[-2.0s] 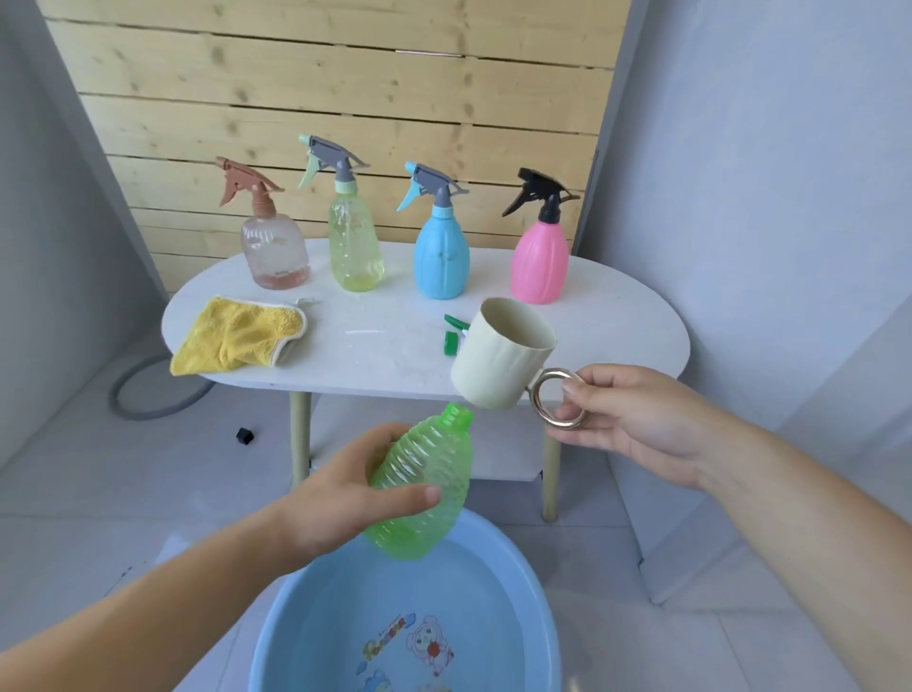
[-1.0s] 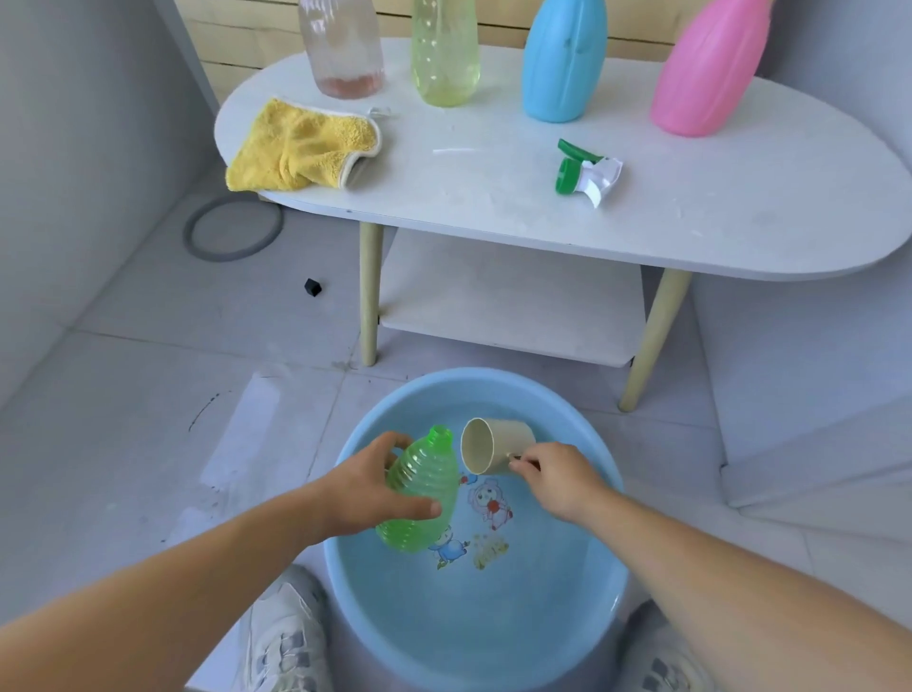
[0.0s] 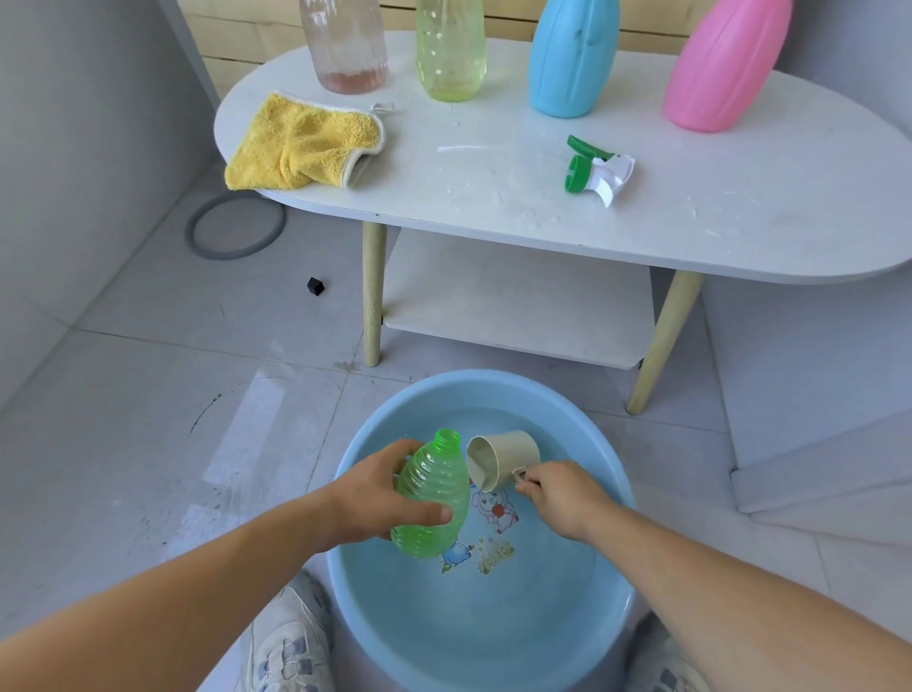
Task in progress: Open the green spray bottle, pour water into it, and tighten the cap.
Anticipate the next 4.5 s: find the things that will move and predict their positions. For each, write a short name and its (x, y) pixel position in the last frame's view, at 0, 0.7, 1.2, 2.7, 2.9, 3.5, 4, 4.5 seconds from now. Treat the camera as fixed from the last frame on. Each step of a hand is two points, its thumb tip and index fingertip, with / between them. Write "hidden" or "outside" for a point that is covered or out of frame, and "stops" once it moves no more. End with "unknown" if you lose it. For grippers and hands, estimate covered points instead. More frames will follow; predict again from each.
green ribbed bottle: (432, 494) (416, 463) (426, 421) (448, 391) (449, 394) (453, 398) stops
cream mug with ring handle: (503, 459) (478, 393) (523, 285) (553, 219) (557, 218) (558, 211) (557, 207) (544, 207)
left hand: (452, 518)/(438, 462) (431, 499)/(432, 420) (435, 471)/(443, 367) (463, 434)/(457, 338) (463, 437)/(460, 343) (466, 440)/(462, 348) stops
right hand: (520, 482)/(543, 503) (522, 402)/(526, 432) (632, 297)/(615, 348) (669, 273)/(658, 310) (659, 284)/(659, 318) (662, 282)/(656, 310) (667, 285)/(664, 315) (652, 302)/(652, 324)

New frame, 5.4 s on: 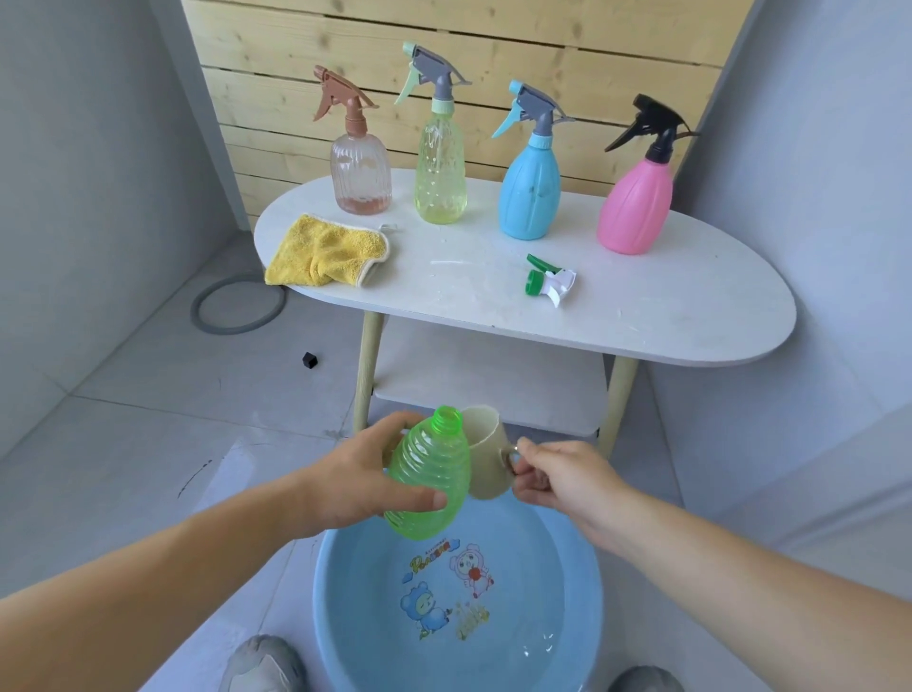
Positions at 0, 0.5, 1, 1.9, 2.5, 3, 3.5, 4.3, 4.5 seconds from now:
green ribbed bottle: (429, 472) (438, 492) (426, 488) (417, 472) (420, 447) (429, 449) stops
cream mug with ring handle: (486, 452) (491, 492) (484, 503) (479, 496) (502, 379) (493, 349) (501, 348) stops
left hand: (444, 505)/(441, 435) (445, 522)/(448, 457) (433, 517)/(436, 455) (431, 501)/(429, 438) (432, 477)/(436, 409) (443, 476)/(445, 410) stops
right hand: (520, 444)/(516, 473) (497, 497)/(516, 528) (495, 529)/(518, 547) (504, 501)/(509, 525) (575, 391)/(571, 430) (569, 366)/(563, 408) (572, 373)/(563, 409) (572, 372)/(562, 396) (566, 371)/(562, 397)

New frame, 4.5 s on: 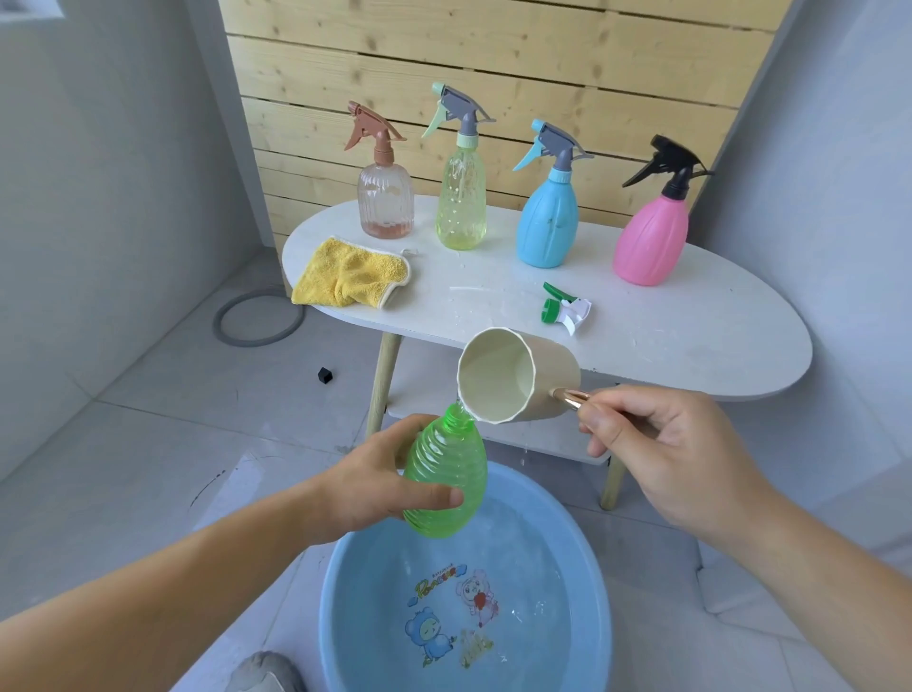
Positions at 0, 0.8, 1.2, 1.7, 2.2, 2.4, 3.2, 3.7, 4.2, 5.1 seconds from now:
green ribbed bottle: (446, 471) (444, 475) (444, 477) (444, 479) (444, 482) (444, 482) (446, 486) (445, 487) (444, 488) (436, 504)
cream mug with ring handle: (519, 375) (518, 375) (518, 374) (519, 371) (518, 372) (518, 370) (519, 369) (514, 370) (499, 374) (506, 526)
left hand: (460, 499)/(460, 432) (457, 501)/(458, 436) (456, 506)/(458, 438) (456, 507)/(457, 441) (456, 508)/(459, 441) (456, 508)/(459, 440) (457, 513)/(460, 445) (458, 515)/(461, 446) (458, 516)/(461, 445) (447, 534)/(445, 475)
right hand: (582, 403)/(577, 429) (584, 411)/(577, 440) (584, 414)/(576, 438) (586, 416)/(579, 438) (582, 414)/(584, 443) (584, 414)/(583, 441) (581, 420)/(583, 443) (575, 425)/(578, 446) (557, 438)/(564, 452) (518, 527)/(532, 560)

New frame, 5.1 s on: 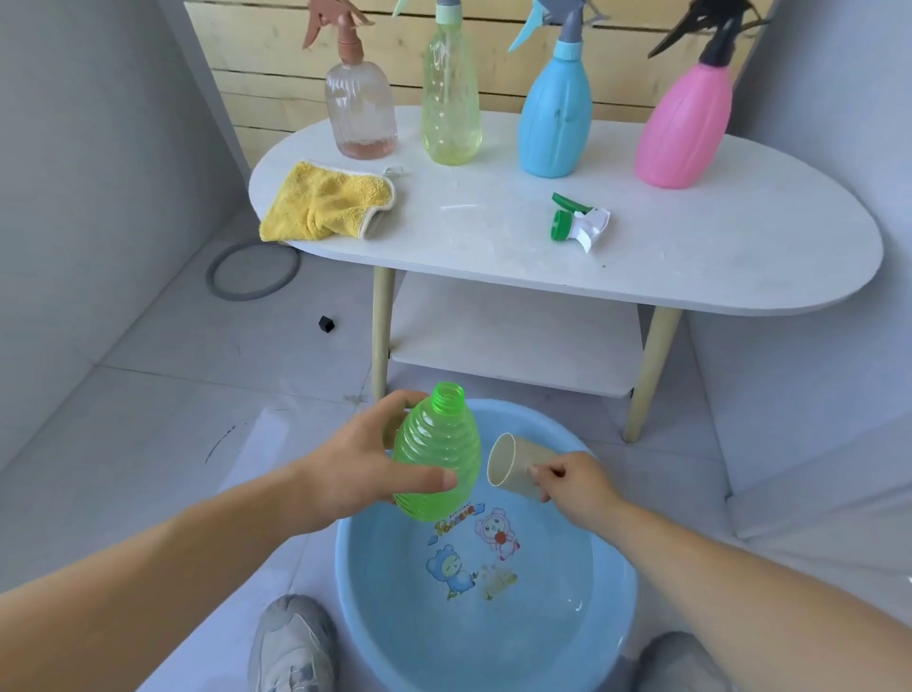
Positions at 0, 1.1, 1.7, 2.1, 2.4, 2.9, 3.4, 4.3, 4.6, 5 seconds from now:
green ribbed bottle: (437, 452) (433, 452) (421, 421) (436, 421) (441, 423) (444, 424) (447, 426) (449, 430) stops
cream mug with ring handle: (522, 467) (506, 471) (528, 358) (542, 288) (525, 292) (523, 297) (526, 296) (524, 293) (522, 289) (522, 283)
left hand: (451, 485)/(448, 420) (448, 486)/(447, 421) (437, 458)/(438, 385) (455, 458)/(451, 380) (461, 459)/(456, 381) (463, 459)/(459, 382) (467, 460)/(463, 386) (468, 465)/(464, 388) stops
right hand: (534, 468)/(550, 500) (526, 467)/(532, 495) (600, 357)/(601, 407) (650, 306)/(643, 360) (632, 319)/(606, 351) (602, 327)/(602, 365) (615, 342)/(608, 377) (611, 343)/(609, 376) (610, 342)/(605, 373) (612, 346)/(612, 374)

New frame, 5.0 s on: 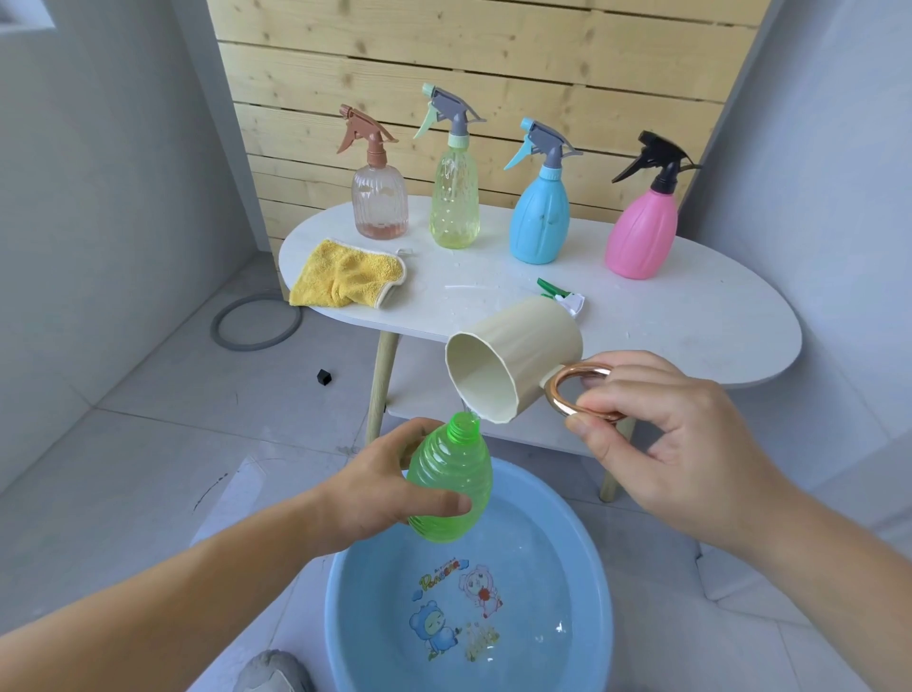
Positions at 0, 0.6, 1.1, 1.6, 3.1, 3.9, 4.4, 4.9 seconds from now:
green ribbed bottle: (450, 478) (450, 479) (451, 476) (482, 418) (569, 382) (505, 373) (486, 368) (480, 350)
cream mug with ring handle: (514, 358) (509, 359) (500, 359) (609, 308) (685, 291) stops
white and green spray head: (564, 298) (564, 298) (564, 298) (564, 298) (564, 298) (559, 301) (585, 247) (656, 187)
left hand: (469, 507)/(464, 442) (469, 509)/(464, 444) (469, 504)/(466, 440) (498, 442)/(495, 385) (595, 401)/(577, 356) (526, 392)/(517, 343) (508, 386)/(495, 340) (506, 369)/(485, 320)
right hand: (580, 409)/(582, 430) (575, 420)/(582, 440) (563, 422)/(568, 439) (709, 296)/(678, 311) (765, 251)/(754, 264) (536, 306)/(549, 296) (560, 259)/(568, 246) (628, 237)/(628, 202)

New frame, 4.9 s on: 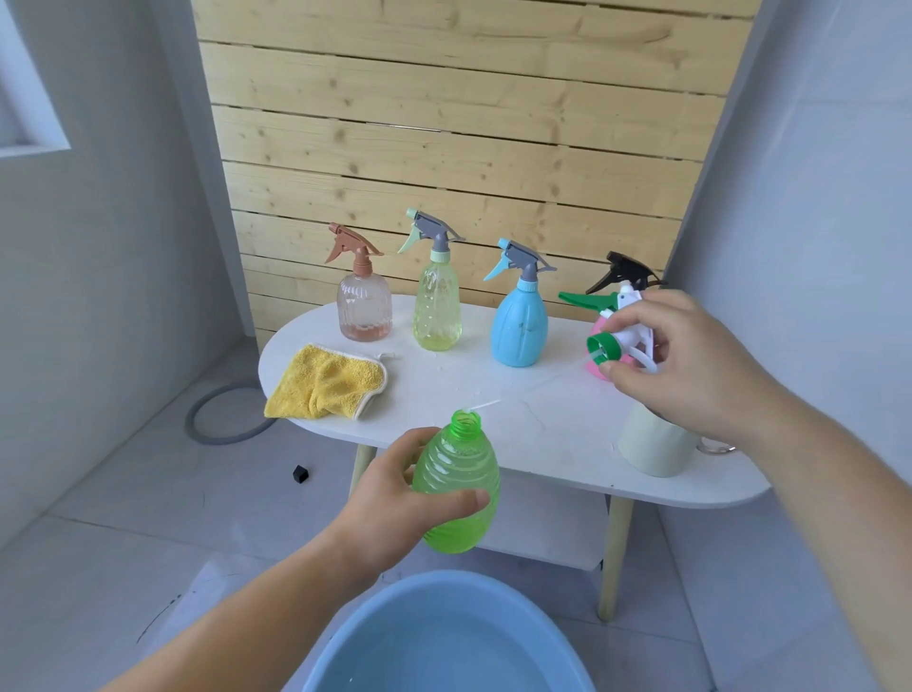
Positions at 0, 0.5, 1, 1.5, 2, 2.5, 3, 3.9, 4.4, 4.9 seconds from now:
green ribbed bottle: (457, 482) (472, 470) (488, 412) (502, 396) stops
white and green spray head: (624, 322) (575, 304) (506, 311) stops
left hand: (485, 508)/(464, 445) (502, 492)/(478, 430) (518, 423)/(492, 376) (526, 403)/(509, 368) (530, 405)/(514, 364) stops
right hand: (602, 367)/(599, 334) (568, 361)/(557, 325) (516, 342)/(485, 302) (521, 345)/(501, 284) (506, 343)/(500, 283) (522, 351)/(490, 290) (504, 347)/(495, 286) (508, 345)/(500, 282) (499, 348)/(499, 285) (510, 349)/(499, 289)

